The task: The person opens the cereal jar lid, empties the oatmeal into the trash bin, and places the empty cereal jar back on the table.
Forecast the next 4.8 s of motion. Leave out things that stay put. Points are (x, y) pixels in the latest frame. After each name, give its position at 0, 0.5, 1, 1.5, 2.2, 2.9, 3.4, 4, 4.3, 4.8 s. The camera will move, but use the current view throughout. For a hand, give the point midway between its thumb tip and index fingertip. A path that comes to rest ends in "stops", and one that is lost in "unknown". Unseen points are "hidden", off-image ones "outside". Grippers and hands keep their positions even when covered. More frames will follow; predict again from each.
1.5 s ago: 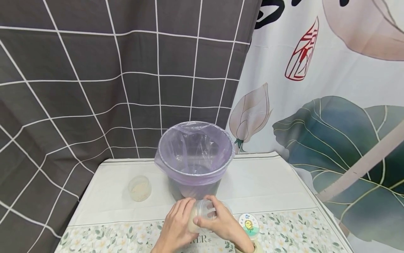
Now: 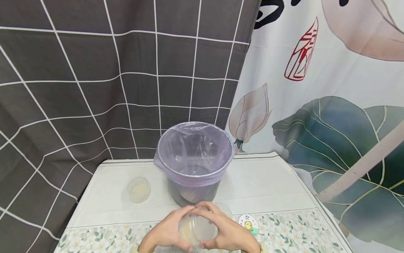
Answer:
clear plastic jar lid: (203, 227) (204, 220) (203, 216) (204, 216) (205, 217) (203, 221) (202, 223) (204, 225) (205, 224) (208, 223)
left hand: (200, 230) (199, 227) (195, 223) (195, 219) (195, 223) (197, 226) (196, 227) stops
right hand: (198, 231) (197, 222) (199, 211) (201, 211) (199, 215) (196, 221) (195, 227) (197, 226) (198, 227) (201, 226)

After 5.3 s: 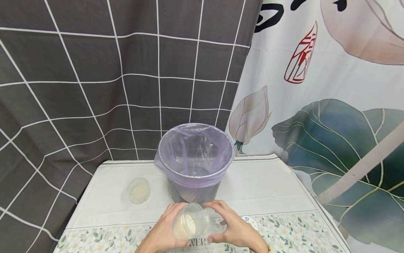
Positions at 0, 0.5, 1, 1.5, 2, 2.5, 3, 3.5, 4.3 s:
clear plastic oatmeal jar: (187, 222) (183, 218) (179, 214) (179, 213) (176, 212) (173, 210) (172, 208) (170, 207) (167, 205)
clear plastic jar lid: (213, 221) (222, 218) (229, 215) (235, 211) (242, 209) (248, 210) (253, 212) (257, 214) (266, 220)
left hand: (191, 225) (187, 220) (183, 216) (182, 214) (179, 213) (176, 211) (175, 209) (174, 208) (169, 206)
right hand: (208, 223) (218, 217) (224, 215) (230, 209) (237, 206) (245, 207) (250, 210) (255, 213) (263, 220)

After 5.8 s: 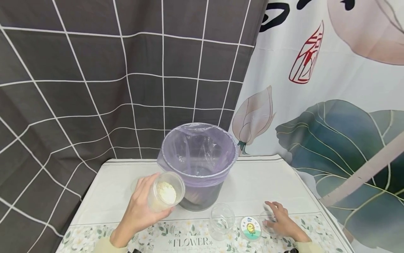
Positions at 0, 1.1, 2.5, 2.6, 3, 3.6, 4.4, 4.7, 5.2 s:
clear plastic oatmeal jar: (166, 192) (162, 183) (163, 166) (164, 165) (166, 162) (169, 161) (171, 155) (171, 152) (173, 147)
left hand: (168, 192) (163, 184) (164, 165) (164, 165) (165, 163) (169, 161) (171, 155) (171, 152) (173, 147)
right hand: (268, 214) (266, 189) (261, 165) (261, 163) (257, 160) (250, 151) (241, 140) (235, 137) (228, 135)

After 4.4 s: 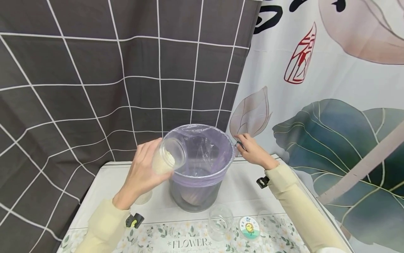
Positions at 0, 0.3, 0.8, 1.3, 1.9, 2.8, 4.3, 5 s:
clear plastic oatmeal jar: (169, 156) (169, 153) (170, 148) stops
left hand: (168, 156) (168, 153) (170, 148) (173, 148) (174, 147) (176, 147) (172, 142) (170, 142)
right hand: (238, 140) (232, 137) (225, 135) (224, 136) (229, 140) stops

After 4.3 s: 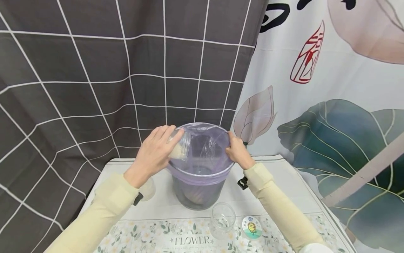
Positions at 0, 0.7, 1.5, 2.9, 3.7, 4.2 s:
left hand: (176, 140) (174, 140) (176, 139) (182, 142) (182, 147) (183, 145)

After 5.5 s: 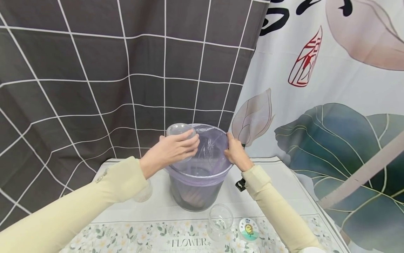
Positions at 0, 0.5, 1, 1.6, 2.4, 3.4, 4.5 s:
clear plastic oatmeal jar: (180, 141) (182, 143) (184, 143) (182, 143) (175, 143) (170, 149) (161, 154)
left hand: (182, 142) (182, 143) (184, 145) (184, 144) (183, 142) (169, 143) (162, 157)

